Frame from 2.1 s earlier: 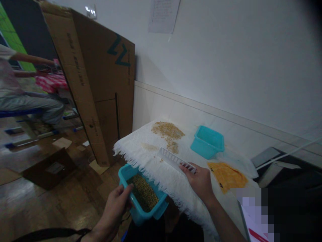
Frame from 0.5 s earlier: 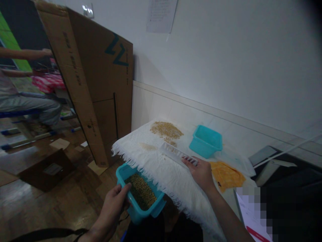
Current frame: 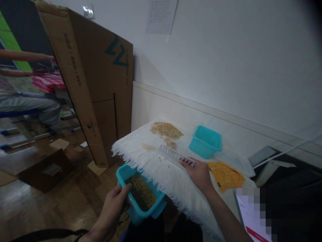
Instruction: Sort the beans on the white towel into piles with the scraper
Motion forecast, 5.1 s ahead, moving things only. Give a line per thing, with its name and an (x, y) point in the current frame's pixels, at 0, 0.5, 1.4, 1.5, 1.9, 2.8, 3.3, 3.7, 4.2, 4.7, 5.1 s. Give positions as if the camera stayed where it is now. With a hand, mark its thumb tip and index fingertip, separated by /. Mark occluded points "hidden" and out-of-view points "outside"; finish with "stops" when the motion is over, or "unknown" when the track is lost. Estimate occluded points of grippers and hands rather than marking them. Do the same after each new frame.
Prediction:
white slotted plastic scraper: (175, 158) (172, 164) (185, 152) (182, 153) (183, 154) (184, 163) (184, 166) (184, 167) (185, 169) (187, 172) (186, 173)
left hand: (132, 182)/(128, 194) (134, 183)/(130, 195) (134, 186)/(131, 196) (135, 186)/(131, 197) (136, 186)/(134, 196) (137, 188)/(134, 197) (136, 188)/(133, 198) (137, 188)/(135, 196) (137, 188)/(134, 197) (136, 189)/(134, 198) (136, 188)/(133, 200)
right hand: (182, 161)/(181, 162) (178, 167)/(176, 168) (190, 155)/(190, 157) (188, 157)/(188, 158) (189, 159)/(188, 160) (190, 168)/(188, 169) (190, 170)/(188, 171) (189, 172)/(187, 172) (190, 173)/(188, 175) (193, 177)/(191, 177) (192, 178)/(190, 178)

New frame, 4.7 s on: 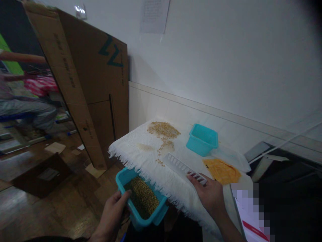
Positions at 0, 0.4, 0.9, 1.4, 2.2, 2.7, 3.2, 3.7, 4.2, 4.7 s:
white slotted plastic scraper: (184, 170) (182, 172) (179, 173) (172, 181) (171, 168) (163, 178) (168, 173) (170, 171) (169, 173) (187, 167)
right hand: (189, 175)/(187, 175) (188, 176)/(186, 177) (186, 178)/(183, 178) (179, 184)/(175, 184) (177, 171)/(176, 174) (170, 180)/(167, 181) (173, 175)/(172, 176) (176, 171)/(175, 172) (176, 173)/(175, 174) (190, 168)/(190, 166)

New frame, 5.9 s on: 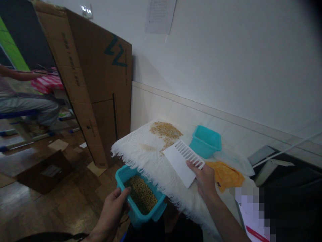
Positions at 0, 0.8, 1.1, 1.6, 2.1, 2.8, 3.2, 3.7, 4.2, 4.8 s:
white slotted plastic scraper: (184, 162) (185, 158) (183, 156) (181, 156) (177, 155) (176, 155) (175, 157) (177, 161) (174, 166) (171, 167)
right hand: (187, 161)/(188, 161) (188, 158)/(190, 158) (185, 156)/(187, 157) (183, 155)/(185, 157) (181, 155)/(182, 158) (180, 156)/(181, 160) (179, 158)/(179, 161) (182, 163)/(182, 167) (179, 171)/(178, 173) (177, 172)/(175, 172)

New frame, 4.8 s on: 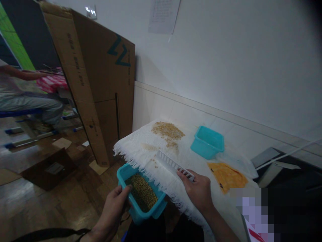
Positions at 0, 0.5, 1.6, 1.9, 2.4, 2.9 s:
white slotted plastic scraper: (174, 167) (172, 171) (171, 160) (166, 166) (174, 150) (175, 155)
left hand: (133, 184)/(130, 194) (132, 184)/(129, 194) (132, 183)/(127, 192) (130, 181)/(126, 190) stops
right hand: (180, 173)/(177, 173) (178, 176)/(175, 175) (176, 165)/(174, 165) (171, 171)/(168, 170) (179, 155)/(179, 155) (181, 157)/(180, 157)

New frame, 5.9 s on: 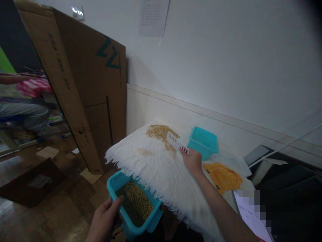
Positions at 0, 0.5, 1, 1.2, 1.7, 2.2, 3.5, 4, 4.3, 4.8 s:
white slotted plastic scraper: (177, 143) (177, 147) (175, 148) (175, 150) (174, 152) (176, 158) (181, 175) (173, 180) (165, 188) (175, 160)
right hand: (181, 148)/(182, 153) (181, 150)/(183, 156) (179, 152)/(181, 158) (179, 153)/(182, 160) (179, 155)/(181, 162) (181, 161)/(184, 170) (186, 181)/(184, 182) (179, 187)/(175, 184) (174, 194)/(167, 192) (181, 166)/(180, 165)

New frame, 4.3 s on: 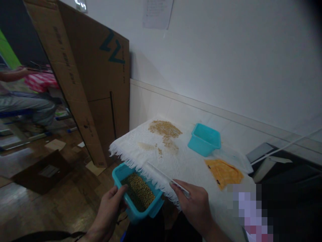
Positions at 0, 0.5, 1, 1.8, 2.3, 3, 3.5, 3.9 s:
white slotted plastic scraper: (167, 179) (177, 154) (176, 155) (179, 155) (179, 161) (180, 166) (174, 178) (172, 181)
right hand: (175, 185)/(169, 183) (183, 159)/(181, 159) (181, 160)/(181, 161) (184, 159)/(183, 161) (184, 164)/(183, 166) (185, 170)/(183, 172) (181, 184)/(176, 183) (180, 187)/(175, 186)

